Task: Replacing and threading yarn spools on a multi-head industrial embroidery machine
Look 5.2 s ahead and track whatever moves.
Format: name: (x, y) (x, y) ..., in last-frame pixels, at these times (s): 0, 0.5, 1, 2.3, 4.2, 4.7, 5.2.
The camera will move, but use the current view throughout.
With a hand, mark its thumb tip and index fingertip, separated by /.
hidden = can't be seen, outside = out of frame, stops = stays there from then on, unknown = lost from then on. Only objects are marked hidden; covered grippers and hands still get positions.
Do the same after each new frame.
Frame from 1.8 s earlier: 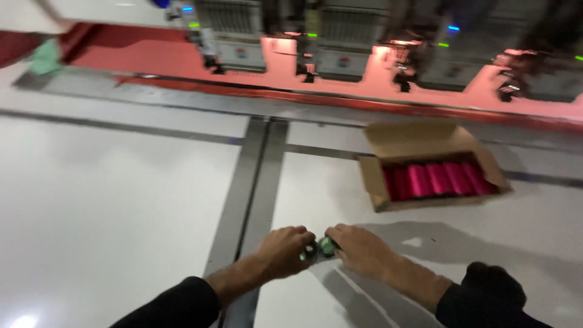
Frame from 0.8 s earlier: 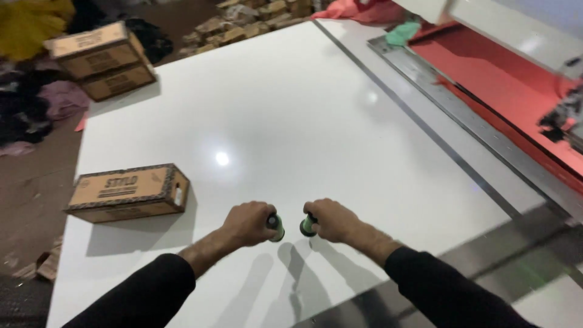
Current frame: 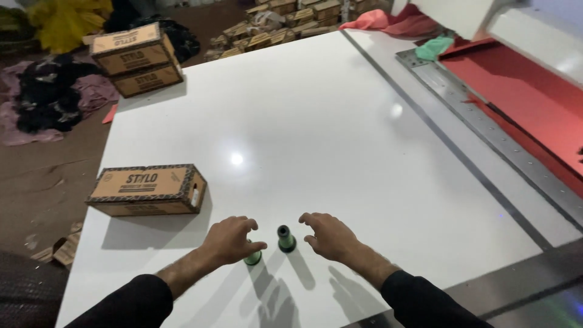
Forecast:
left hand: (262, 246)/(255, 230) (315, 231)/(305, 217) (498, 197)/(485, 176) outside outside outside outside
right hand: (308, 238)/(303, 225) (361, 241)/(359, 225) (516, 245)/(516, 218) outside (567, 251)/(562, 240) outside unknown

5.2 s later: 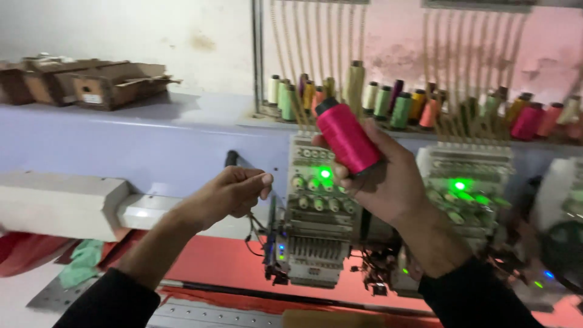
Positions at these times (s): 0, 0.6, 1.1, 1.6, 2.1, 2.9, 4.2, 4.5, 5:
pink thread spool: (348, 137) (373, 149) (382, 147) (308, 152) (234, 124) (144, 101) (270, 89) (258, 93) (258, 93)
green thread spool: (289, 102) (289, 102) (289, 102) (289, 102) (289, 102) (288, 98) (294, 113) (271, 143) (260, 153)
left hand: (271, 176)/(265, 202) (277, 181)/(267, 203) (257, 215)/(243, 233) (310, 132)/(324, 158) (222, 106)/(250, 117) (198, 105)/(201, 124) (278, 112)/(277, 114) (255, 107)/(267, 114) (254, 106)/(267, 111)
right hand: (369, 115)/(334, 133) (388, 135)/(341, 135) (402, 128)/(349, 126) (290, 170)/(304, 135) (276, 204)/(276, 207) (262, 113)/(267, 112) (284, 102)/(288, 102) (261, 132)/(263, 127) (243, 145)/(262, 141)

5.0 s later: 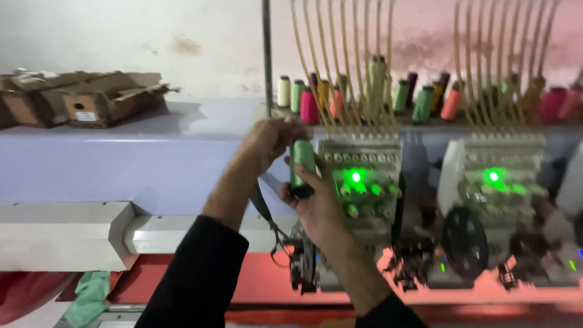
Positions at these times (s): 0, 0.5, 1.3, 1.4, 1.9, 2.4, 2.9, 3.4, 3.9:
green thread spool: (302, 167) (364, 155) (335, 83) (322, 80) (295, 102) (287, 117) (310, 115) (343, 164) (370, 230)
left hand: (291, 117)/(305, 121) (259, 102)/(270, 106) (257, 103)/(266, 111) (261, 106)/(268, 112) (280, 117)/(286, 121) (285, 108)/(291, 117) (273, 99)/(282, 104) (279, 107)/(287, 114) (260, 114)/(272, 121)
right hand: (295, 162)/(309, 155) (367, 154)/(379, 142) (339, 89)/(365, 77) (326, 87)/(353, 73) (290, 98)/(308, 87) (293, 106)/(306, 98) (312, 125)/(325, 100) (348, 139)/(331, 143) (345, 190)/(336, 180)

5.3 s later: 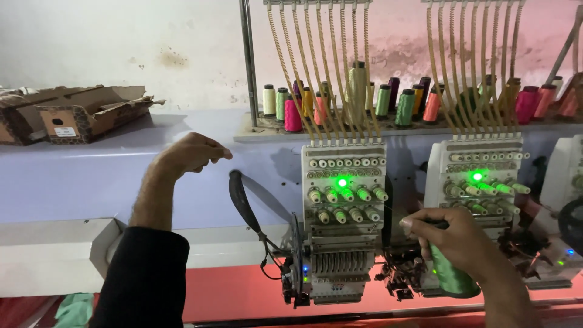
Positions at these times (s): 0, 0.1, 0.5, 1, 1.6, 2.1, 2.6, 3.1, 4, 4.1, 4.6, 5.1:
green thread spool: (453, 266) (455, 267) (389, 323) (305, 296) (328, 299) (300, 255) (285, 250) (238, 311) outside outside outside hidden
left hand: (230, 156)/(221, 163) (230, 159)/(222, 165) (244, 164)/(239, 167) (292, 124)/(295, 128) (298, 139)/(299, 139) (282, 179)/(268, 194) (267, 186)/(266, 188) (256, 200)/(256, 187) outside/(227, 326) outside outside outside
right hand: (409, 224)/(403, 231) (407, 225)/(402, 234) (331, 269)/(326, 271) (285, 294)/(285, 303) (284, 251)/(285, 262) (267, 192)/(278, 220) (262, 203)/(276, 230) (238, 299)/(233, 289) outside outside outside outside

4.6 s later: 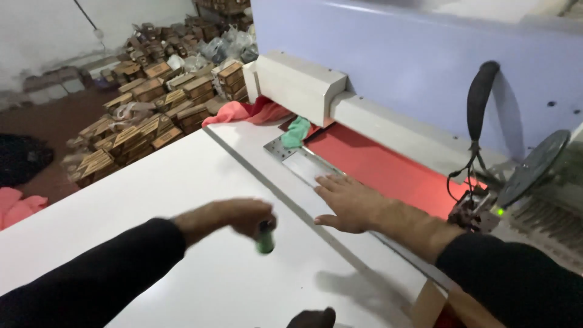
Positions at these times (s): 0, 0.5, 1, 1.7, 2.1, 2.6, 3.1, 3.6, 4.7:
green thread spool: (264, 237) hidden hidden outside outside outside outside outside hidden
closed STYLO cardboard box: hidden hidden hidden outside outside outside outside outside (277, 251)
left hand: (254, 241)/(263, 235) outside (170, 313)/(172, 290) outside outside outside outside outside (276, 259)/(272, 223)
right hand: (312, 222)/(315, 190) (264, 237)/(260, 202) (226, 230)/(223, 194) (19, 318)/outside outside outside outside outside (299, 268)/(270, 239)

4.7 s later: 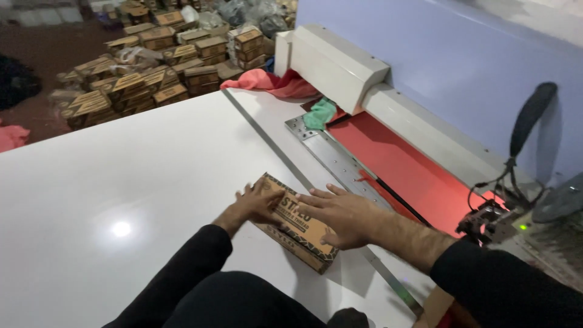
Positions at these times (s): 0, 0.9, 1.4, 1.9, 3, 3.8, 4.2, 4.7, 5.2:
closed STYLO cardboard box: (296, 221) (432, 313) outside outside outside outside hidden hidden hidden
left hand: (290, 230)/(287, 195) (404, 315)/(414, 266) (397, 315)/(455, 304) outside outside outside outside outside outside
right hand: (323, 240)/(296, 208) outside/(462, 282) outside outside outside outside outside outside outside

